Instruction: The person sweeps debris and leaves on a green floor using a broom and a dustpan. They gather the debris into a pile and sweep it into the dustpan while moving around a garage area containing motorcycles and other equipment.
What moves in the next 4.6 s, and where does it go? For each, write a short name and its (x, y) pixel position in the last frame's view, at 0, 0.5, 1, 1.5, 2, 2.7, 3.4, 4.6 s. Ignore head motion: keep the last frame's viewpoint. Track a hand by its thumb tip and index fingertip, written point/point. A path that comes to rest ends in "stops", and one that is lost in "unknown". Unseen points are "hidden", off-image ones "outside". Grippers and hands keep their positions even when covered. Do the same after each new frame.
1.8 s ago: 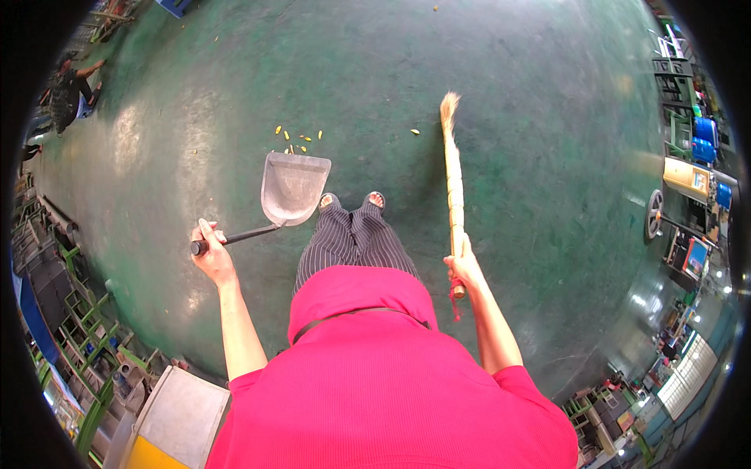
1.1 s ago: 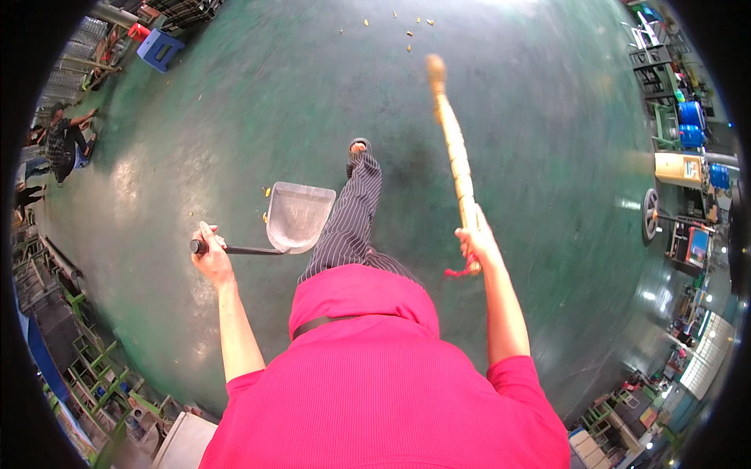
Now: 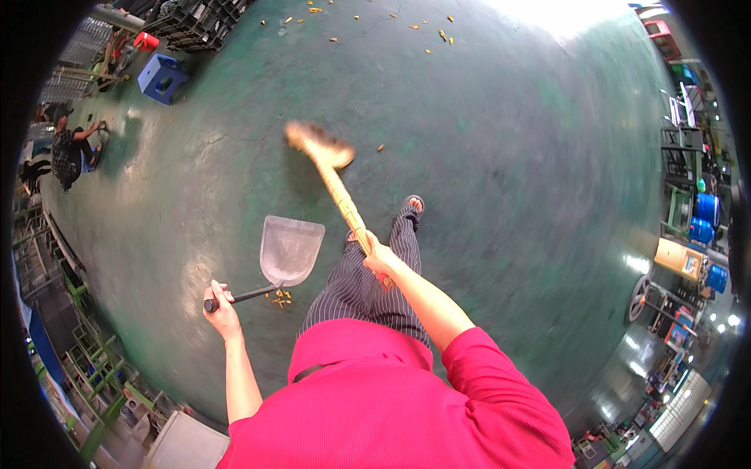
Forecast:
straw broom with red loop: (336, 188) (443, 112) (518, 43) (443, 64) (354, 202) (422, 48) outside (328, 64)
gray long-handled dustpan: (289, 254) (329, 212) (378, 146) (371, 170) (343, 255) (302, 213) (261, 74) (270, 168)
left hand: (214, 284)/(224, 289) (241, 239)/(253, 249) (289, 210)/(302, 220) (303, 236)/(316, 243) (291, 315)/(303, 316) (244, 257)/(257, 260) (205, 139)/(220, 138) (254, 248)/(269, 245)
right hand: (368, 259)/(369, 229) (527, 191)/(531, 185) (512, 70)/(513, 69) (469, 113)/(470, 93) (418, 242)/(404, 213) (474, 102)/(468, 76) (300, 9)/(305, 4) (391, 67)/(376, 57)

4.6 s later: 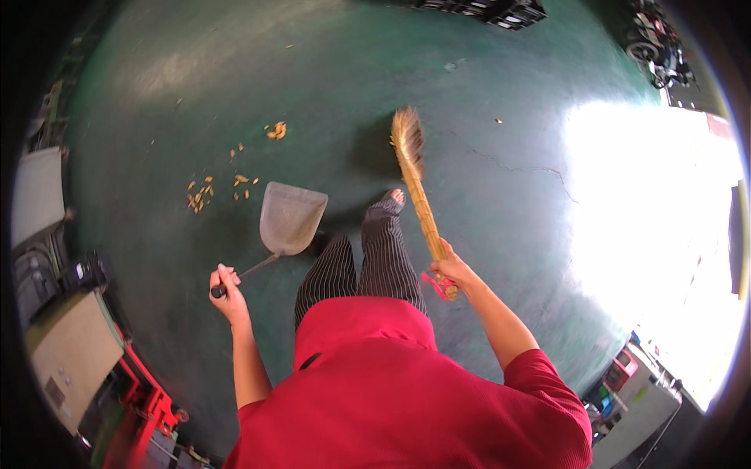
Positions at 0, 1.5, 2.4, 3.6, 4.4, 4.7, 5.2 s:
straw broom with red loop: (418, 196) (531, 176) outside outside (259, 54) (234, 82) (285, 162)
gray long-handled dustpan: (289, 223) (289, 239) (238, 65) (269, 10) (274, 96) (275, 143) (342, 169)
left hand: (220, 268)/(231, 273) (186, 291)/(199, 291) (154, 109)/(166, 115) (199, 47)/(213, 50) (231, 158)/(249, 158) (275, 222)/(291, 214) (360, 226)/(372, 216)
right hand: (430, 268)/(439, 238) (513, 205)/(516, 202) (403, 37)/(395, 13) outside (302, 55)/(293, 56) (288, 63)/(272, 71) (313, 97)/(299, 116)

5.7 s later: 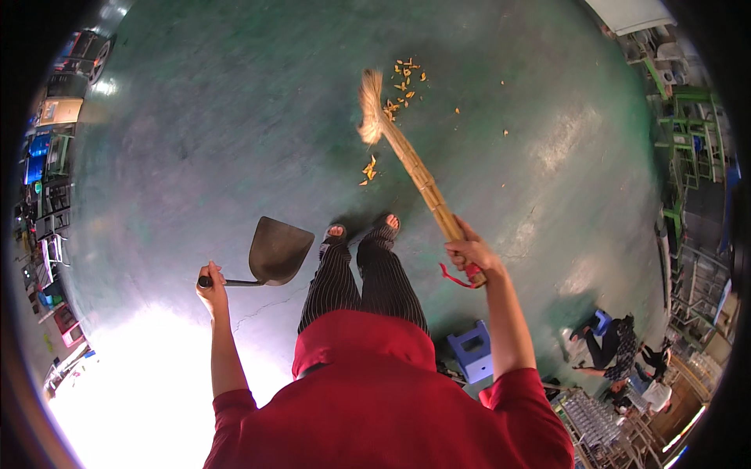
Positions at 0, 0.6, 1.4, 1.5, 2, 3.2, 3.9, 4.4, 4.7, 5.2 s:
straw broom with red loop: (408, 162) (448, 111) (516, 148) (507, 129) (482, 142) (481, 206) (400, 186) (360, 247) (327, 286) (386, 291)
gray long-handled dustpan: (277, 254) (322, 203) (355, 192) (357, 190) (361, 196) (348, 212) (308, 229) (305, 231) (303, 236) (302, 252)
pile of yellow leaves: (401, 91) (394, 115) (398, 118) (398, 118) (398, 118) (398, 118) (379, 131) (343, 184) (330, 199) (313, 221)
left hand: (212, 263)/(219, 273) (250, 244)/(257, 254) (277, 228)/(283, 240) (278, 227)/(284, 239) (282, 222)/(288, 233) (273, 234)/(273, 239) (276, 229)/(273, 239) (286, 218)/(282, 224) (284, 222)/(281, 227) (271, 243)/(269, 249)
right hand: (448, 244)/(452, 215) (493, 160)/(483, 134) (496, 165)/(503, 165) (487, 147)/(496, 146) (496, 206)/(501, 184) (450, 258)/(471, 244) (418, 253)/(426, 225) (390, 334)/(395, 303) (366, 375)/(370, 345) (416, 385)/(424, 357)

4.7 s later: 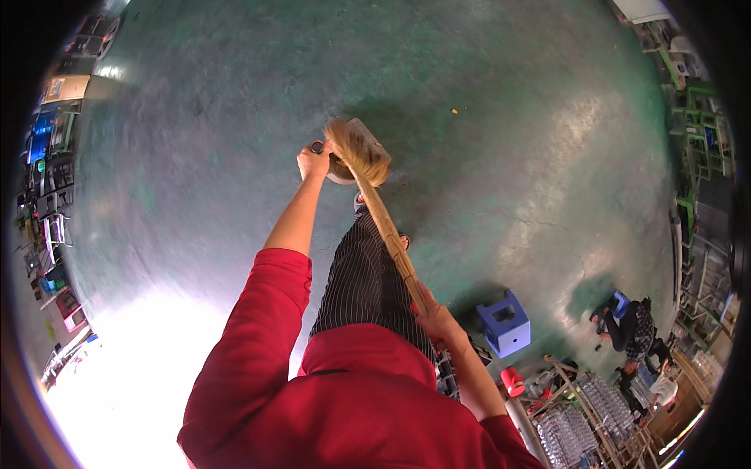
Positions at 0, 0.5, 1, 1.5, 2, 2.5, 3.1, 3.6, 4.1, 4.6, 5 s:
straw broom with red loop: (378, 211) (446, 215) (469, 182) (344, 248) (359, 249) (342, 178) (290, 281) (345, 250) (370, 281) (387, 346) (423, 355)
gray long-handled dustpan: (351, 157) (349, 174) (328, 186) (315, 191) (297, 204) (263, 230) (251, 246) (265, 258) (303, 286) (299, 302) (312, 315)
pile of yellow leaves: (365, 145) (344, 170) (326, 186) (322, 187) (326, 191) (289, 221) (278, 233) (287, 235) (323, 257) stops
left hand: (331, 140)/(325, 148) (314, 162)/(310, 170) (297, 173)/(293, 182) (290, 182)/(286, 188) (263, 217)/(266, 224) (225, 250)/(229, 256) (217, 249)/(221, 255) (234, 281)/(239, 284) (267, 294)/(271, 298) (276, 307)/(280, 309) (281, 331)/(282, 332)
right hand: (421, 319)/(426, 282) (476, 330)/(487, 296) (467, 250)/(481, 224) (384, 338)/(389, 304) (415, 361)/(420, 322) (376, 246)/(380, 211) (352, 335)/(344, 303) (421, 326)/(411, 292) (425, 341)/(421, 311) (452, 417)/(450, 385) (474, 419)/(475, 390)

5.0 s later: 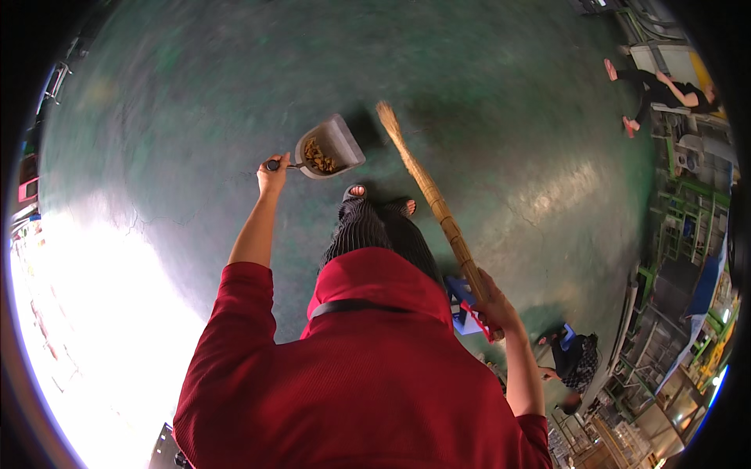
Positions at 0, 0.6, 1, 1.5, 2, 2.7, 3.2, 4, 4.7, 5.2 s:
straw broom with red loop: (437, 206) (417, 203) (406, 216) (492, 230) (535, 296) (546, 335) (525, 373) (543, 372) (573, 331) (576, 322)
gray long-handled dustpan: (327, 150) (316, 172) (312, 162) (382, 166) (506, 184) (580, 262) (583, 295) (580, 313) (589, 296) (601, 259)
pile of yellow leaves: (317, 157) (308, 182) (306, 174) (372, 172) (498, 186) (577, 260) (581, 293) (580, 312) (588, 296) (599, 259)
left hand: (287, 154)/(284, 161) (285, 171)/(283, 179) (284, 166)/(278, 173) (346, 133)/(330, 138) (510, 136)/(494, 132) (615, 231)/(608, 223) (620, 268)/(615, 259) (612, 289)/(609, 287) (621, 269)/(616, 264) (623, 226)/(616, 222)
right hand: (474, 305)/(478, 269) (462, 281)/(458, 250) (486, 318)/(476, 286) (466, 323)/(480, 298) (485, 335)/(498, 327) (545, 322)/(533, 330) (526, 364)/(517, 367) (540, 374)/(532, 377) (563, 340)/(558, 339) (569, 322)/(566, 325)

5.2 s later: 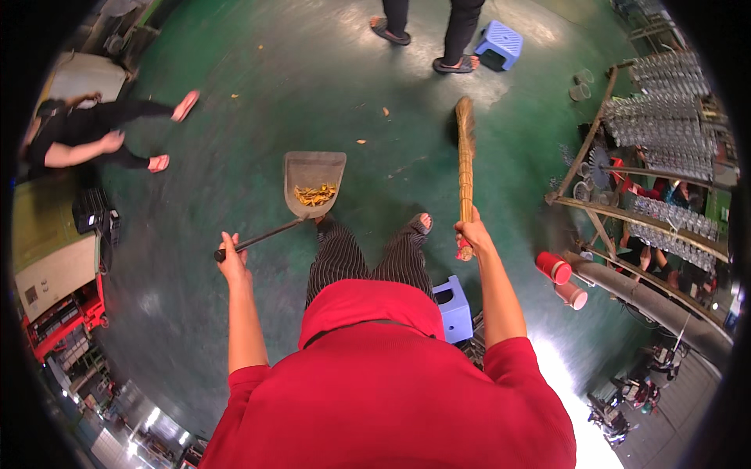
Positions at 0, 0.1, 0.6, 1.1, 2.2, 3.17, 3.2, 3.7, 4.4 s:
straw broom with red loop: (466, 176) (427, 171) (297, 188) (357, 304) (237, 148) outside outside (220, 43) (204, 138)
gray long-handled dustpan: (313, 186) (295, 192) (237, 231) (229, 253) (181, 203) (209, 94) (208, 95) (189, 124) (175, 178)
pile of yellow leaves: (315, 195) (296, 199) (239, 238) (233, 259) (183, 211) (211, 98) (210, 98) (191, 128) (177, 187)
left hand: (224, 234)/(233, 237) (217, 243)/(227, 245) (196, 271)/(205, 279) (177, 292)/(184, 292) (145, 239)/(152, 243) (140, 173)/(151, 178) (141, 174)/(152, 178) (156, 186)/(166, 188) (165, 189)/(173, 197)
right hand: (454, 226)/(468, 205) (414, 224)/(430, 202) (317, 254)/(331, 224) (358, 338)/(364, 332) (255, 208)/(261, 178) (341, 25)/(346, 22) (330, 27)/(337, 22) (246, 53)/(248, 42) (252, 138)/(243, 117)

